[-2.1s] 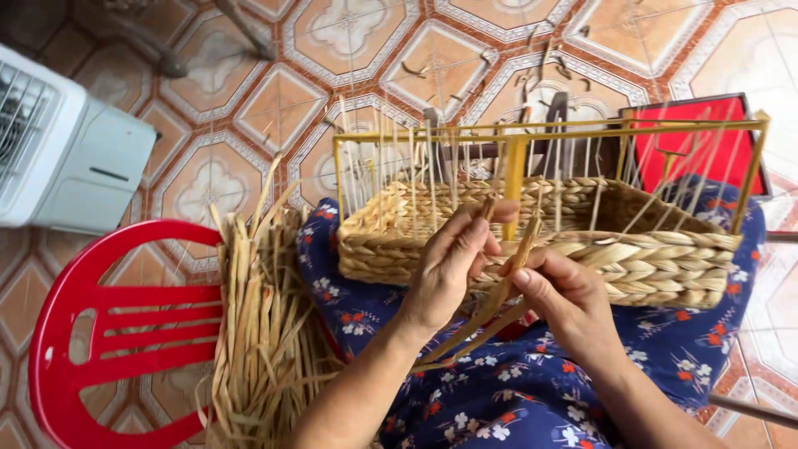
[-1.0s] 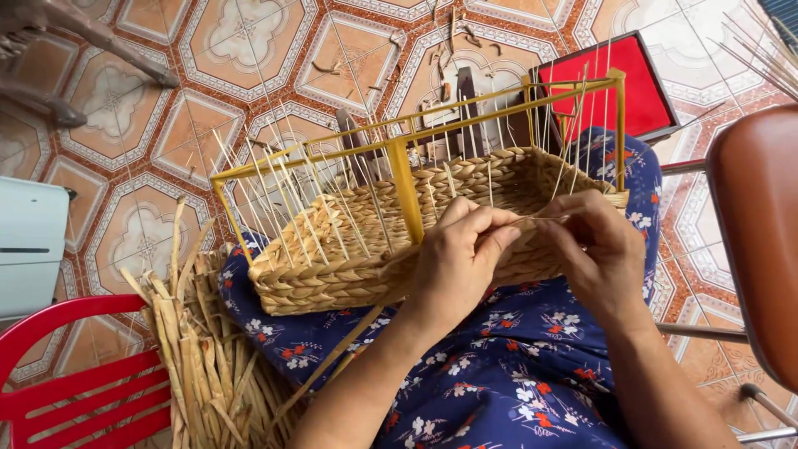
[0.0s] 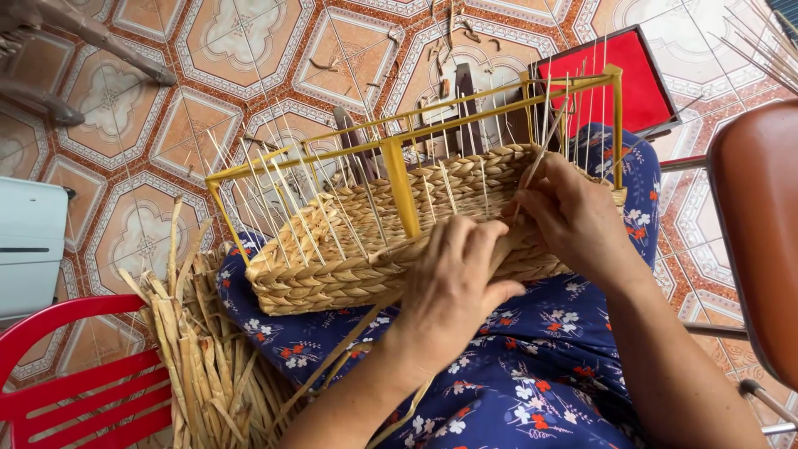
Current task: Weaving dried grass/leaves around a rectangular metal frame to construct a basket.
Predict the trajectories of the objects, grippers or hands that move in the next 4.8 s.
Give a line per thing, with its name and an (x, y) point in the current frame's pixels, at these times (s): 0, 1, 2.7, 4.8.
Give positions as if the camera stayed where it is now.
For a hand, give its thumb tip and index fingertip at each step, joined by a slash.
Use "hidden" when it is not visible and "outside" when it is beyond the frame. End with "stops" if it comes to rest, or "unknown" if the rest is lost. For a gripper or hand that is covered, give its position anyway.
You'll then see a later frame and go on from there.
woven basket on yellow metal frame: (430, 215) (427, 214) (401, 224) (401, 224)
dried grass weaving strands: (380, 312) (508, 179) (504, 266) (504, 266)
left hand: (510, 276)/(497, 227) (508, 230)/(506, 222) (181, 308)/(171, 306) (442, 301)/(431, 256)
right hand: (525, 193)/(534, 187) (512, 206)/(510, 195) outside unknown

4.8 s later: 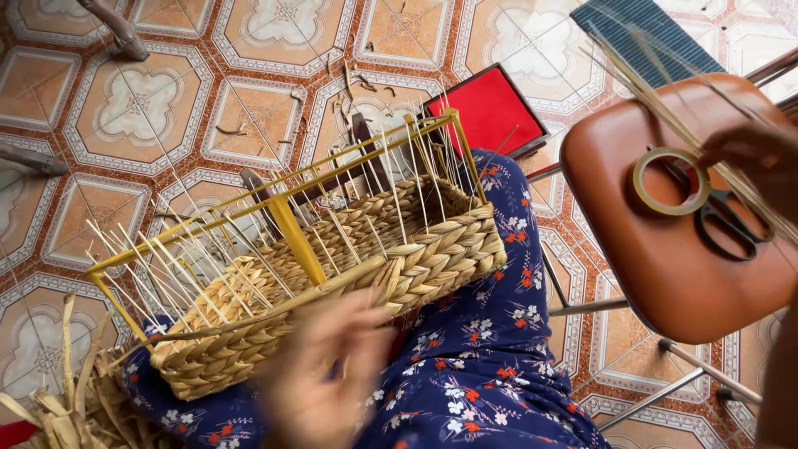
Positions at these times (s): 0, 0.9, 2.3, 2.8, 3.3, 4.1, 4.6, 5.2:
woven basket on yellow metal frame: (318, 268) (318, 268) (318, 268) (324, 264) (320, 266) (330, 262) (333, 259) (340, 256)
bundle of thin sticks: hidden (701, 124) (559, 94) (559, 94) (559, 94) (559, 94) hidden hidden
long thin pale stick: hidden (622, 230) (396, 297) (388, 207) (333, 183) (277, 186) stops
dried grass weaving strands: (380, 284) (380, 284) (380, 284) (357, 300) (366, 298) (297, 296) (326, 297) (337, 262)
left hand: (362, 342)/(344, 301) (522, 249)/(528, 247) (390, 352)/(387, 346) (401, 298)/(366, 287) (405, 290)/(387, 285) (319, 310)/(299, 280) (328, 288)/(320, 264) (371, 257)/(369, 250)

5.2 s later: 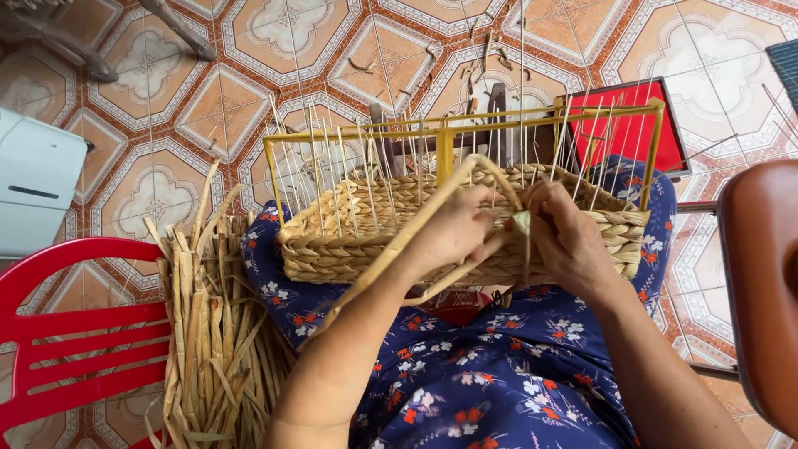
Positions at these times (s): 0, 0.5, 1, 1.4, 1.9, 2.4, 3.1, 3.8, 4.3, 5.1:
dried grass weaving strands: (480, 206) (497, 229) (476, 255) (484, 256) (442, 234) (493, 213) (423, 249) (434, 240) (390, 151) (454, 188)
left hand: (491, 217)/(488, 210) (504, 256)/(511, 234) (449, 240)/(454, 230) (454, 259)/(447, 221) (437, 238)/(436, 224) (488, 225)/(488, 209) (356, 246)/(355, 239) (437, 257)/(424, 240) (447, 309)/(440, 278) (447, 215)/(446, 185)
right hand: (526, 216)/(530, 209) (508, 224)/(493, 216) (511, 208)/(511, 209) (511, 199)/(510, 199) (476, 235)/(474, 213) (500, 205)/(502, 201) (479, 215)/(485, 208) (460, 246)/(455, 220) (471, 216)/(480, 208) (466, 207)/(472, 200)

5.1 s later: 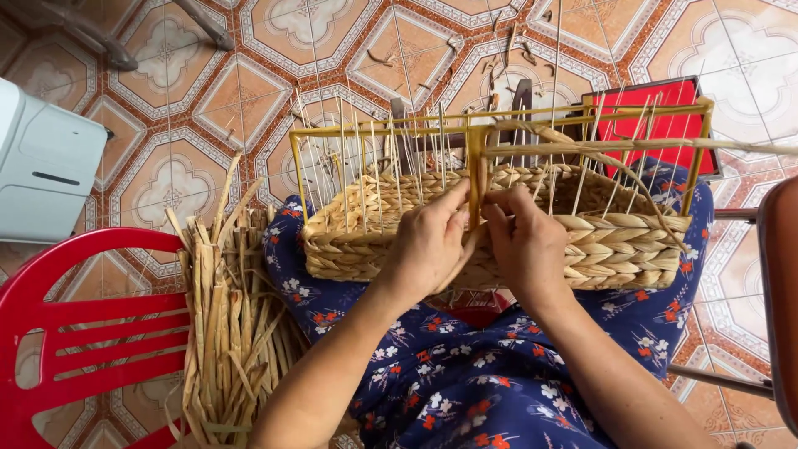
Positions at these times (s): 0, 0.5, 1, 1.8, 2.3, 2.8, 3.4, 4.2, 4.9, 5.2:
dried grass weaving strands: (476, 187) (458, 237) (449, 235) (414, 254) (386, 260) (447, 239) (488, 204) (439, 246) (402, 221) (395, 200)
left hand: (469, 214)/(468, 184) (460, 206)/(463, 199) (444, 228)/(441, 211) (320, 261)/(336, 258) (167, 393)/(240, 357) (434, 244)/(442, 236) (471, 216)/(474, 214) (418, 257)/(410, 226) (423, 286)/(414, 268) (405, 208)/(390, 180)
right hand: (489, 206)/(495, 200) (488, 217)/(485, 207) (558, 213)/(557, 198) (512, 266)/(524, 229) (534, 242)/(537, 216) (488, 246)/(481, 212) (494, 211)/(490, 207) (474, 214)/(476, 201) (446, 227)/(452, 212) (458, 221)/(462, 207)

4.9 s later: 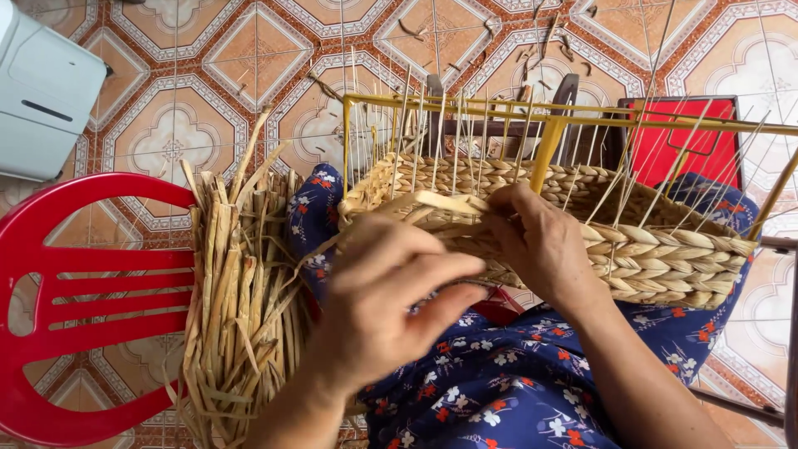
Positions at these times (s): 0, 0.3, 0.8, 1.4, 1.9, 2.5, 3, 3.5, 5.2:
dried grass weaving strands: (443, 206) (447, 182) (482, 187) (457, 220) (410, 227) (491, 198) (513, 189) (478, 287) (504, 304)
left hand: (480, 276)/(472, 256) (467, 192)/(458, 159) (492, 203)/(498, 184) (449, 224)/(440, 204) (323, 240)/(310, 219) (494, 223)/(488, 217) (419, 202)/(387, 178) (431, 222)/(420, 218) (242, 246)/(231, 242)
right hand: (490, 218)/(498, 203) (503, 214)/(509, 200) (508, 206)/(508, 195) (484, 212)/(487, 199) (502, 209)/(491, 189) (507, 210)/(497, 189) (537, 256)/(531, 233) (460, 425)/(397, 426) unknown

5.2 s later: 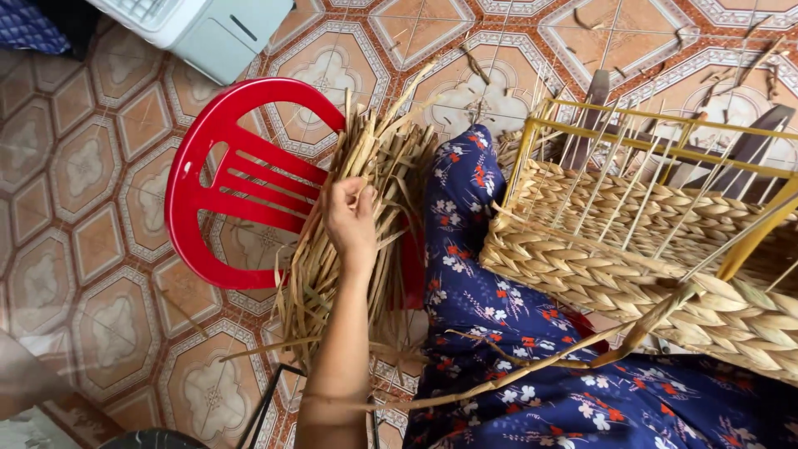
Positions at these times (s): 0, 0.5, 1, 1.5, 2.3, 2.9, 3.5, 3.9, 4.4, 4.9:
woven basket on yellow metal frame: (673, 243) (673, 243) (673, 243) (716, 258) (710, 253) (710, 252) (715, 253) stops
dried grass weaving strands: (630, 339) (630, 339) (630, 339) (630, 339) (686, 287) (641, 267) (620, 303) (612, 304) (630, 279) (616, 250)
single dried grass strand: (349, 218) (319, 188) (493, 200) (680, 273) (668, 276) (540, 288) (587, 230) (525, 219) (509, 249) (579, 211)
left hand: (370, 186)/(362, 179) (274, 130)/(281, 128) (480, 199)/(482, 181) (692, 272)/(690, 260) (648, 298)/(676, 263) (636, 232)/(639, 261) (654, 266)/(620, 154) (589, 252)/(595, 214) (597, 291)/(597, 267) (648, 279)/(634, 245)

